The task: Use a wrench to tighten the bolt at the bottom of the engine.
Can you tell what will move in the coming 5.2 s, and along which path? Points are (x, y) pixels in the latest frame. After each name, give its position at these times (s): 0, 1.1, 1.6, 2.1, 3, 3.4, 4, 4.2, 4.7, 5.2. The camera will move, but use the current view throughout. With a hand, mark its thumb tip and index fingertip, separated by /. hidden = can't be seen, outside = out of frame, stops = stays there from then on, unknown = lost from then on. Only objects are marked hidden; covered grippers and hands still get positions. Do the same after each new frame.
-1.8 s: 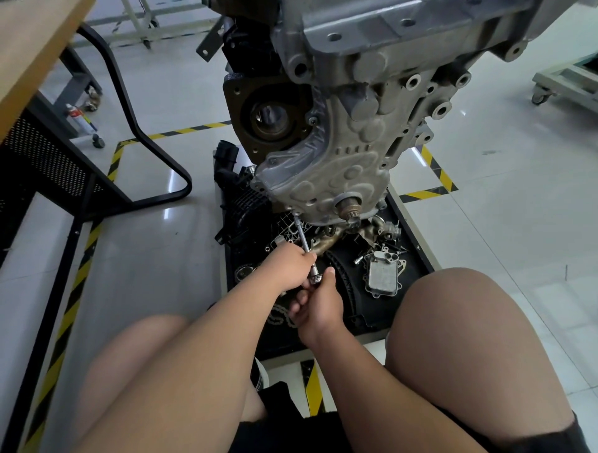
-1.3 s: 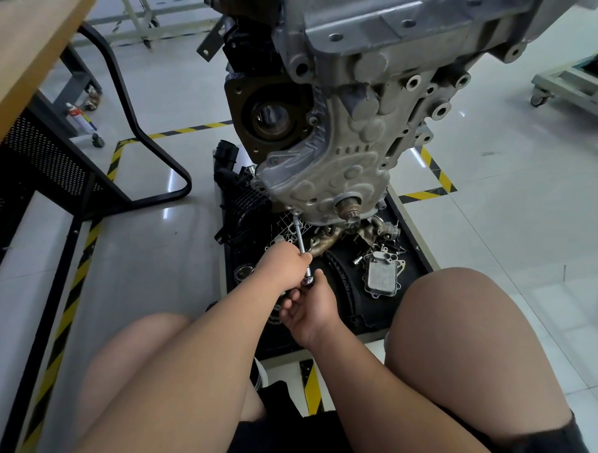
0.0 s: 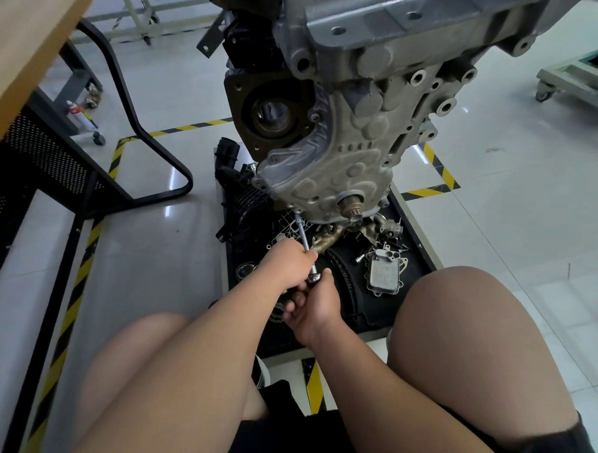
red-handled ratchet wrench with extension: (313, 276) (332, 275) (330, 277) (313, 279) (338, 272) (336, 273) (332, 276) (331, 276) (331, 271) (328, 271)
left hand: (314, 250)/(310, 268) (311, 253)/(305, 266) (311, 251)/(306, 268) (310, 251)/(304, 269) (312, 249)/(305, 267) (308, 249)/(301, 265) (310, 249)/(299, 267) (313, 248)/(301, 267) (307, 250)/(296, 266) (311, 249)/(303, 265)
right hand: (322, 268)/(300, 288) (305, 267)/(299, 273) (313, 266)/(297, 278) (315, 266)/(298, 279) (325, 263)/(309, 272) (316, 265)/(303, 274) (325, 264)/(308, 277) (325, 261)/(309, 272) (311, 269)/(308, 266) (308, 267)/(308, 275)

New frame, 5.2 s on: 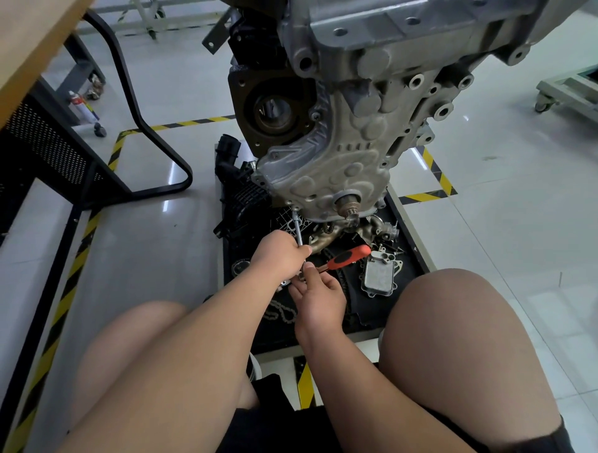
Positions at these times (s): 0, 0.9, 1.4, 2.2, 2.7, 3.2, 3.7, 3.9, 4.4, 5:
red-handled ratchet wrench with extension: (322, 268) (327, 268) (360, 266) (461, 224) (467, 227) (479, 218) (429, 240) stops
small metal bolts: hidden hidden (280, 245) (346, 226) (352, 221) (346, 242) hidden hidden hidden hidden
left hand: (307, 246)/(299, 262) (307, 246)/(296, 260) (285, 235)/(298, 233) (345, 221)/(364, 221) (353, 208)/(360, 224) (349, 233)/(355, 232) (390, 219)/(395, 230) (395, 215)/(399, 226) (394, 213)/(403, 225) (395, 214)/(404, 226)
right hand: (303, 264)/(303, 271) (308, 262)/(301, 268) (333, 267)/(326, 261) (440, 226)/(432, 239) (450, 218)/(442, 227) (439, 218)/(436, 220) (408, 246)/(399, 242) (408, 249)/(400, 240) (409, 243)/(402, 235) (408, 246)/(393, 242)

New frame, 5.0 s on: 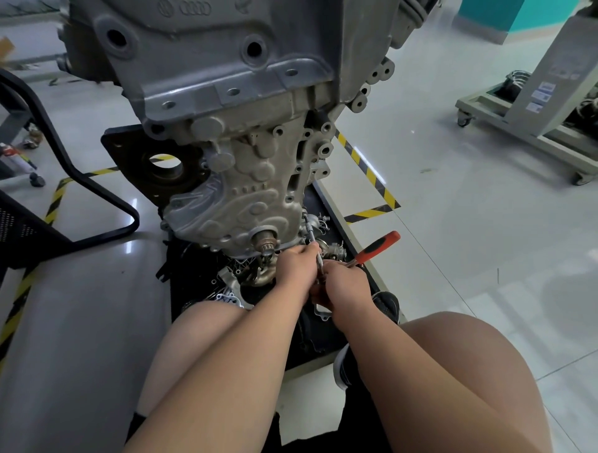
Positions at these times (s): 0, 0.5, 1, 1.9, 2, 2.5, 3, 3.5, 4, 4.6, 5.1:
red-handled ratchet wrench with extension: (346, 264) (338, 261) (335, 262) (345, 264) (337, 263) (328, 275) (332, 273) (350, 270) (334, 273) (330, 270) (352, 268)
left hand: (315, 243)/(323, 253) (313, 244)/(323, 251) (322, 248)/(329, 257) (320, 246)/(329, 258) (321, 246)/(329, 257) (322, 245)/(329, 261) (326, 256)/(329, 270) (328, 256)/(328, 266) (330, 254)/(326, 276) (329, 255)/(329, 272) (332, 254)/(330, 268)
right hand: (325, 274)/(311, 271) (325, 262)/(314, 262) (327, 263)/(319, 259) (323, 272)/(320, 258) (321, 274)/(318, 255) (329, 274)/(320, 280) (333, 273)/(319, 280) (331, 268)/(338, 272) (342, 267)/(325, 282) (338, 268)/(316, 282) (335, 266)/(328, 273)

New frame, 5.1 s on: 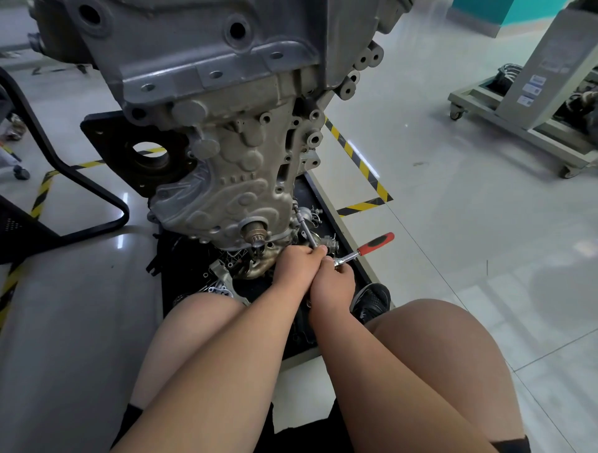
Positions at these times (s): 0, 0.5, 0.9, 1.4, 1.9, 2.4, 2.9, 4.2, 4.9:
red-handled ratchet wrench with extension: (342, 259) (339, 262) (322, 261) (322, 260) (341, 260) (323, 260) (322, 262) (322, 263) (339, 263)
right hand: (325, 257)/(318, 264) (330, 254)/(313, 264) (330, 258)/(314, 276) (326, 256)/(308, 270) (323, 256)/(314, 266) (332, 255)/(308, 272) (325, 262)/(304, 273) (326, 258)/(300, 272) (318, 259)/(308, 274)

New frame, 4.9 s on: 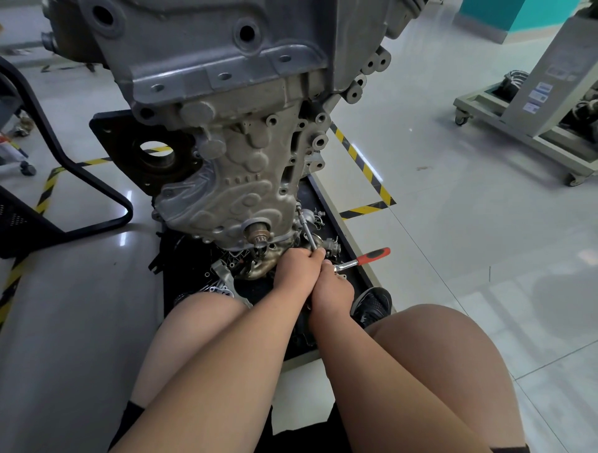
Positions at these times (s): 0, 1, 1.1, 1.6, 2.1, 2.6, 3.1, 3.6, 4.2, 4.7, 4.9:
red-handled ratchet wrench with extension: (341, 266) (323, 266) (321, 266) (339, 267) (323, 265) (321, 267) (336, 270) (338, 268) (321, 267) (323, 266) (338, 268)

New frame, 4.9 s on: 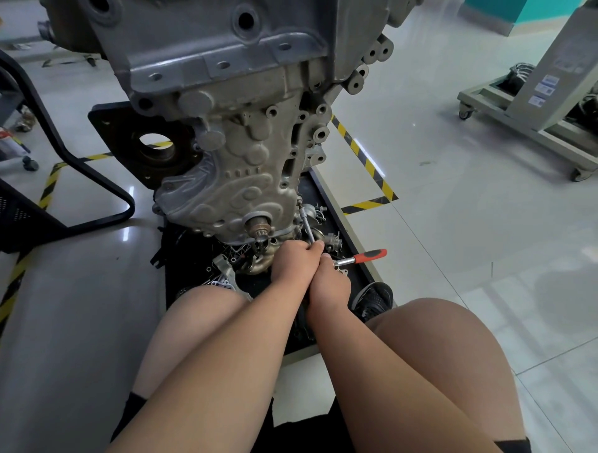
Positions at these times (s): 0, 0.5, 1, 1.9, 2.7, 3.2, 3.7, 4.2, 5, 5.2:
red-handled ratchet wrench with extension: (339, 262) (339, 262) (324, 261) (343, 256) (322, 260) (342, 257) (340, 256) (342, 256) (333, 263) (341, 257)
right hand: (317, 254)/(307, 269) (319, 254)/(310, 266) (330, 254)/(305, 267) (323, 255)/(315, 269) (320, 258)/(310, 265) (321, 258)/(312, 274) (327, 260)/(318, 254) (332, 254)/(326, 258) (329, 255)/(322, 263) (323, 256)/(318, 256)

